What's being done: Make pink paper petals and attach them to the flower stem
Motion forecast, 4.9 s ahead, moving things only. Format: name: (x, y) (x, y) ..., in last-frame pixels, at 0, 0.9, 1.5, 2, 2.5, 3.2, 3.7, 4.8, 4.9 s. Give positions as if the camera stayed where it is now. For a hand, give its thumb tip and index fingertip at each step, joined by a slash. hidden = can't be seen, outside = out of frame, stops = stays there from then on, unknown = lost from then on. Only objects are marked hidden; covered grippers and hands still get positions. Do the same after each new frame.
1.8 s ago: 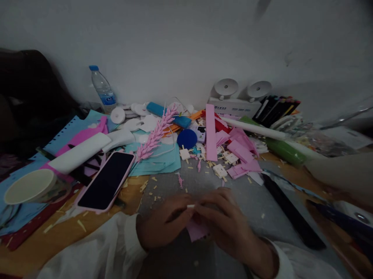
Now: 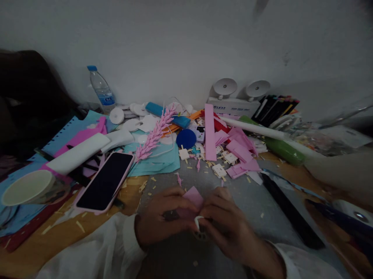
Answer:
pink crepe paper piece: (191, 201) (186, 194) (187, 201) (187, 200) (192, 212) (194, 211) (194, 214) (195, 219) (194, 219)
small white tissue wad: (198, 222) (192, 205) (195, 215) (198, 207) (197, 209) (195, 200) (197, 203) stops
left hand: (203, 230)/(198, 214) (196, 208)/(192, 208) (199, 219)/(191, 217) (195, 206)/(194, 201) (197, 209)/(194, 208) (194, 204)/(195, 203) (195, 206)/(198, 203) (197, 208)/(195, 207) (197, 209)/(195, 207)
right hand: (198, 219)/(201, 228) (197, 212)/(192, 203) (195, 214)/(196, 212) (200, 204)/(198, 204) (198, 205)/(198, 209) (198, 202)/(196, 199) (200, 201)/(203, 206) (197, 205)/(198, 206) (198, 206)/(200, 208)

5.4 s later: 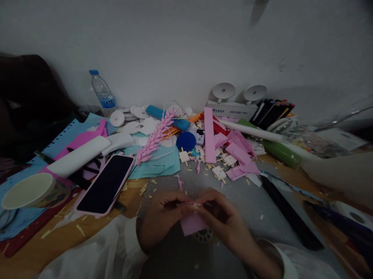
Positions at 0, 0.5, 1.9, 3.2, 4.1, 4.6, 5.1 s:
left hand: (196, 207)/(195, 208) (197, 212)/(196, 210) (198, 211)/(202, 210) (199, 211)/(196, 216) (199, 214)/(194, 221) (197, 211)/(193, 218) (196, 214)/(190, 221)
right hand: (196, 208)/(197, 207) (198, 207)/(199, 208) (201, 213)/(195, 211) (197, 208)/(198, 212) (199, 215)/(200, 215) (198, 211)/(197, 212) (196, 214)/(196, 213)

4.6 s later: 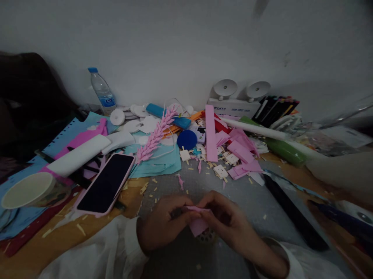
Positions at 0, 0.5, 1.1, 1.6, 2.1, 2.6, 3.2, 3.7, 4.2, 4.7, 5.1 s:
pink crepe paper piece: (198, 219) (198, 221) (197, 216) (198, 215) (197, 210) (197, 213) (198, 215) (199, 218) (198, 219) (198, 215) (197, 216)
left hand: (199, 211)/(195, 218) (197, 214)/(191, 221) (199, 211)/(192, 223) (199, 209)/(199, 222) (198, 209)/(196, 217) (199, 211)/(197, 223) (194, 219)/(196, 221) (194, 219)/(194, 225) (197, 220)/(194, 227) (198, 216)/(193, 219) (199, 216)/(193, 219)
right hand: (199, 211)/(198, 212) (198, 214)/(197, 213) (198, 214)/(196, 210) (201, 212)/(199, 214) (199, 211)/(197, 207) (201, 217)/(197, 212) (201, 217)/(197, 214) (202, 223)/(195, 218) (202, 219)/(198, 218) (201, 217)/(198, 214) (197, 212)/(198, 214)

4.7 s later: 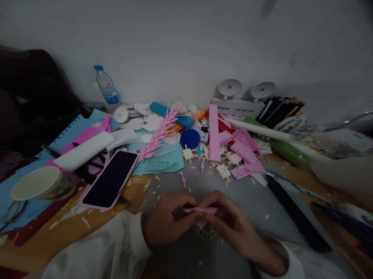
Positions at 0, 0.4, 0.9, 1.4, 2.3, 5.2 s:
pink crepe paper piece: (201, 212) (200, 213) (200, 210) (200, 205) (201, 211) (189, 192)
dark blue hot glue gun: (350, 225) (350, 225) (350, 225) (350, 225) (350, 225) (311, 198)
left hand: (202, 214)/(196, 217) (202, 214)/(196, 217) (201, 207)/(198, 215) (201, 205)/(198, 213) (203, 213)/(201, 206) (193, 193)/(195, 192)
right hand: (205, 214)/(201, 212) (201, 210)/(201, 212) (202, 207)/(202, 209) (202, 205)/(201, 206) (203, 207)/(209, 193) (259, 192)/(279, 192)

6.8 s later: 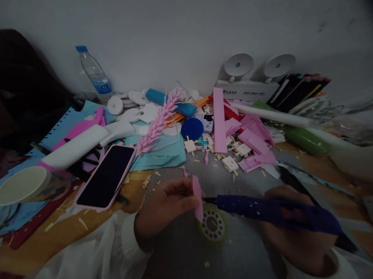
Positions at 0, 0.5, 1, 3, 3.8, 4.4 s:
pink crepe paper piece: (198, 198) (200, 201) (199, 198) (193, 204) (201, 221) (193, 235)
dark blue hot glue gun: (276, 212) (278, 211) (279, 214) outside stops
left hand: (202, 201)/(202, 196) (204, 203)/(201, 196) (202, 200)/(202, 195) (196, 211)/(195, 201) (210, 242)/(197, 220) (207, 264)/(206, 217)

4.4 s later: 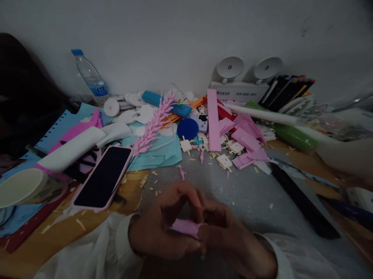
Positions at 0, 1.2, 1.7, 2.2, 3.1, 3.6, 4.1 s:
pink crepe paper piece: (188, 228) (196, 204) (195, 205) (198, 203) (192, 203) (198, 212) (190, 204)
left hand: (200, 253)/(199, 209) (197, 202)/(196, 208) (198, 207)/(204, 210) (199, 204)/(204, 205) (200, 205)/(201, 206) (204, 204)/(198, 223) (203, 210)/(198, 212)
right hand: (196, 233)/(199, 227) (200, 213)/(201, 214) (203, 202)/(212, 224) (204, 193)/(207, 220) (201, 197)/(206, 214) (202, 215)/(202, 222) (202, 216)/(203, 221)

